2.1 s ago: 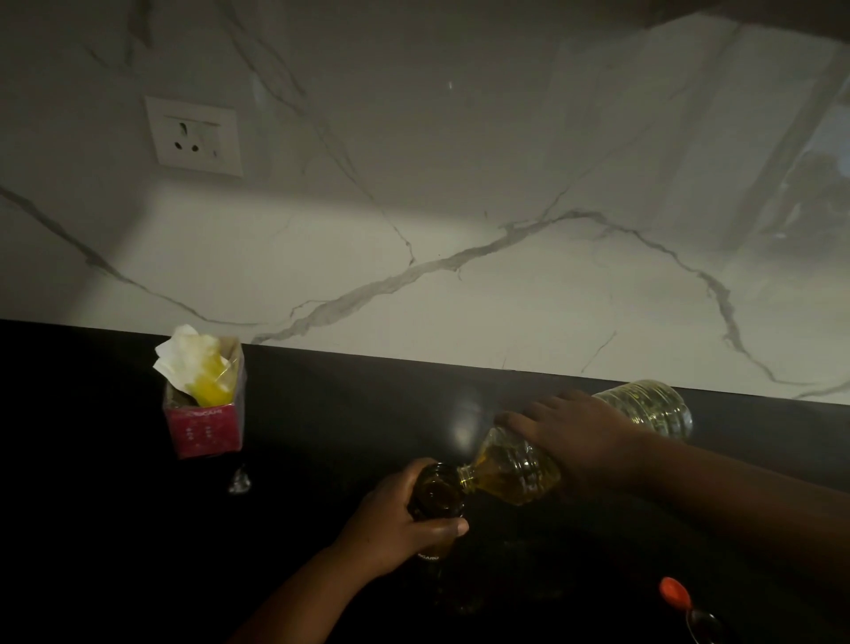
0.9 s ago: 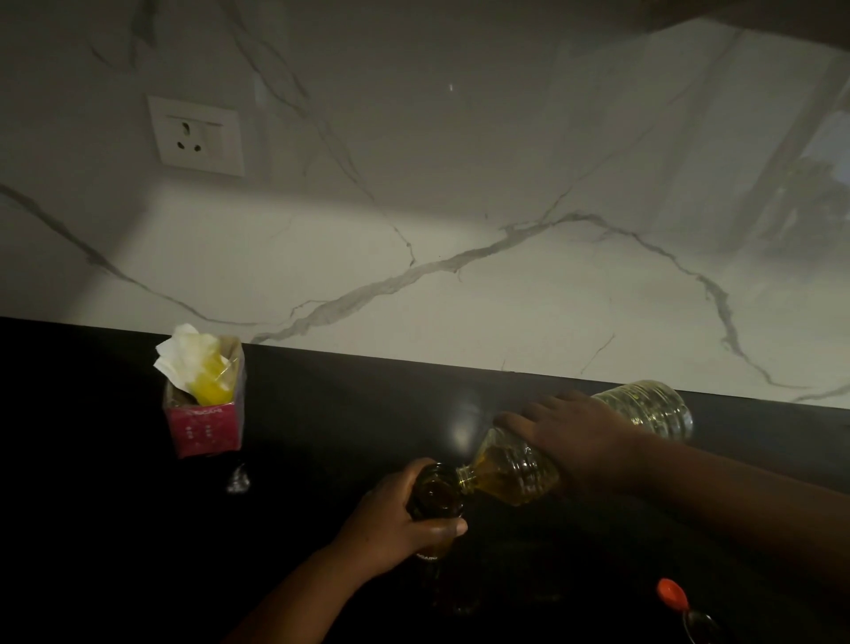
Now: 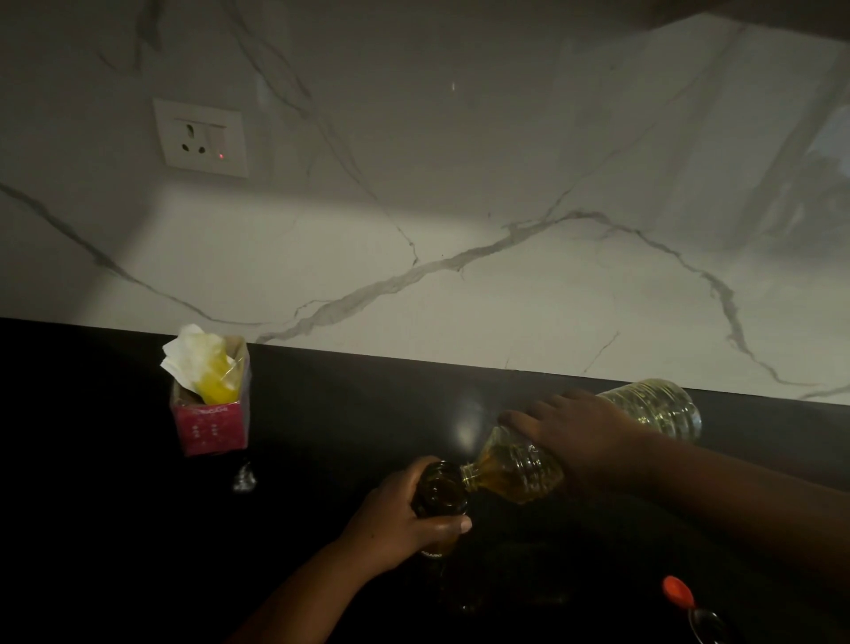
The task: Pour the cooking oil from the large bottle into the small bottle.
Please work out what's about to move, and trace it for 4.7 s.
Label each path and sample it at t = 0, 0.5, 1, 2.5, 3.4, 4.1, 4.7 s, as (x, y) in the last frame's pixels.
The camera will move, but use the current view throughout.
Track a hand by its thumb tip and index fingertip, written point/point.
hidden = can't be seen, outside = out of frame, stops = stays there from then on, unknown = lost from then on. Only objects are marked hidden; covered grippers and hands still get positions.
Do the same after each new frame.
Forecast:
right hand: (543, 477)/(494, 403) (542, 477)/(494, 403) (539, 474)/(494, 404) (540, 467)/(491, 400) (540, 469)/(492, 400) (538, 456)/(490, 399) (539, 460)/(488, 398)

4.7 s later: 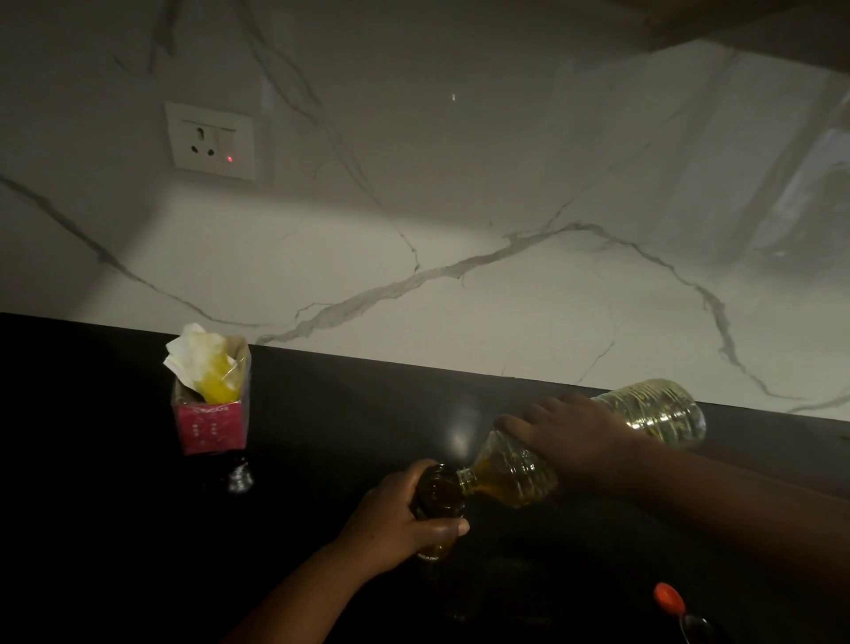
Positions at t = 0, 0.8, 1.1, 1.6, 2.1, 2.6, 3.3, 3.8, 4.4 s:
large clear plastic oil bottle: (586, 442) (587, 442) (587, 442) (588, 442) (589, 477) (571, 516) (567, 491) (558, 471) (548, 475)
right hand: (536, 464)/(488, 403) (532, 461)/(488, 402) (536, 455)/(489, 403) (535, 462)/(489, 404) (537, 510)/(503, 423) (526, 545)/(508, 447) (530, 511)/(532, 421) (529, 461)/(572, 406) (509, 479)/(562, 423)

